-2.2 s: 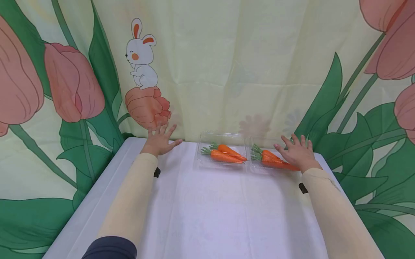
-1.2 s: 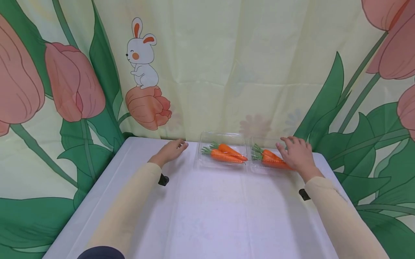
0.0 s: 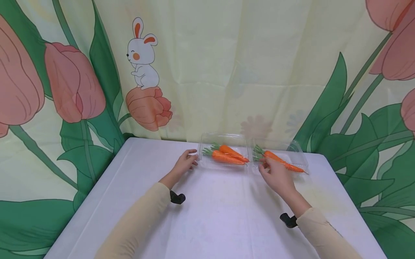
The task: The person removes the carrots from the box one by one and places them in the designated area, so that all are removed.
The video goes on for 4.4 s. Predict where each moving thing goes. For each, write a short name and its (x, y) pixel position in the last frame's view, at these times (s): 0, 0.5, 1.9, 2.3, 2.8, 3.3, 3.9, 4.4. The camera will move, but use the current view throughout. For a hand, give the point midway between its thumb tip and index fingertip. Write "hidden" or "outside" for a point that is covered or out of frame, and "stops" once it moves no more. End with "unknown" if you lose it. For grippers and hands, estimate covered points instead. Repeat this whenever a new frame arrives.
clear plastic clamshell box: (224, 153) (224, 153) (219, 177) (221, 182) (223, 186) stops
orange carrot with green top: (231, 152) (231, 152) (226, 177) (229, 183) (231, 187) stops
orange carrot with green top: (225, 158) (225, 158) (219, 184) (222, 190) (223, 195) stops
left hand: (199, 154) (198, 159) (189, 185) (190, 191) (192, 196) (193, 201) (192, 204) (193, 205)
right hand: (262, 164) (261, 173) (252, 195) (255, 201) (258, 206) stops

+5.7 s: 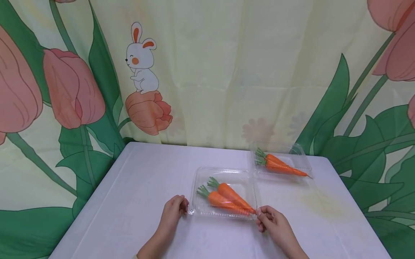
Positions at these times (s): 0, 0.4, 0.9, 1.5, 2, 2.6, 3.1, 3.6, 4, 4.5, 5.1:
left hand: (187, 201) (190, 190) (193, 189) (193, 191) (194, 191) (195, 190) (195, 188) stops
right hand: (260, 214) (259, 216) (258, 220) (263, 214) (263, 194) (260, 170) (251, 164) (248, 161) (245, 164) (242, 167) (231, 184)

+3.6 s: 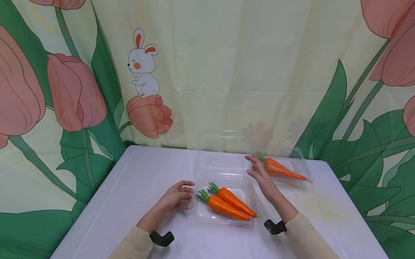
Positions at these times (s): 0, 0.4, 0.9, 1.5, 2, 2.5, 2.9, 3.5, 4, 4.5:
right hand: (248, 164) (245, 167) (242, 170) (231, 188) (227, 196) (228, 196) (228, 195) (229, 193) (230, 192) (234, 189)

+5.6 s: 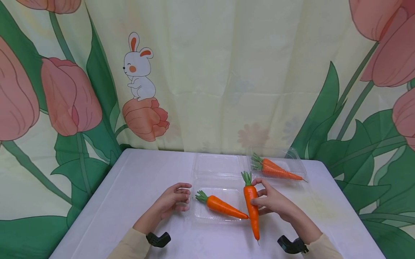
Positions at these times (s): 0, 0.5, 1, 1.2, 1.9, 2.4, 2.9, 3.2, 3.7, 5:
orange carrot with green top: (252, 205) (264, 210) (271, 212) (275, 212) (281, 215) stops
right hand: (254, 195) (266, 199) (273, 201) (276, 200) (281, 203) (283, 204) (284, 202) (285, 200) (285, 196) (253, 188)

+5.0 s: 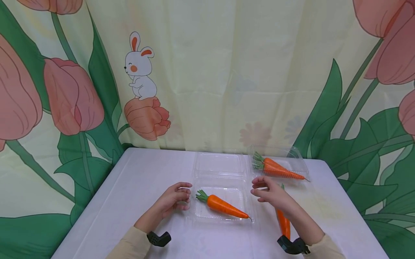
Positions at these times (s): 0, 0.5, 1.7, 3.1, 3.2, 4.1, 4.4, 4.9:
right hand: (254, 188) (241, 189) (221, 203) (217, 206) (217, 206) (217, 203) stops

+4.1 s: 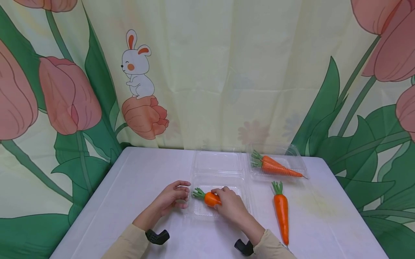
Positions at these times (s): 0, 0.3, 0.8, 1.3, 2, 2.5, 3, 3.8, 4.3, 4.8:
orange carrot with green top: (220, 202) (220, 202) (220, 200) (218, 197) (218, 196) (221, 196) (227, 195) (237, 196) (242, 197) (248, 200)
right hand: (216, 201) (216, 200) (216, 198) (216, 193) (218, 187) (221, 186) (228, 185) (238, 185) (243, 186) (249, 189)

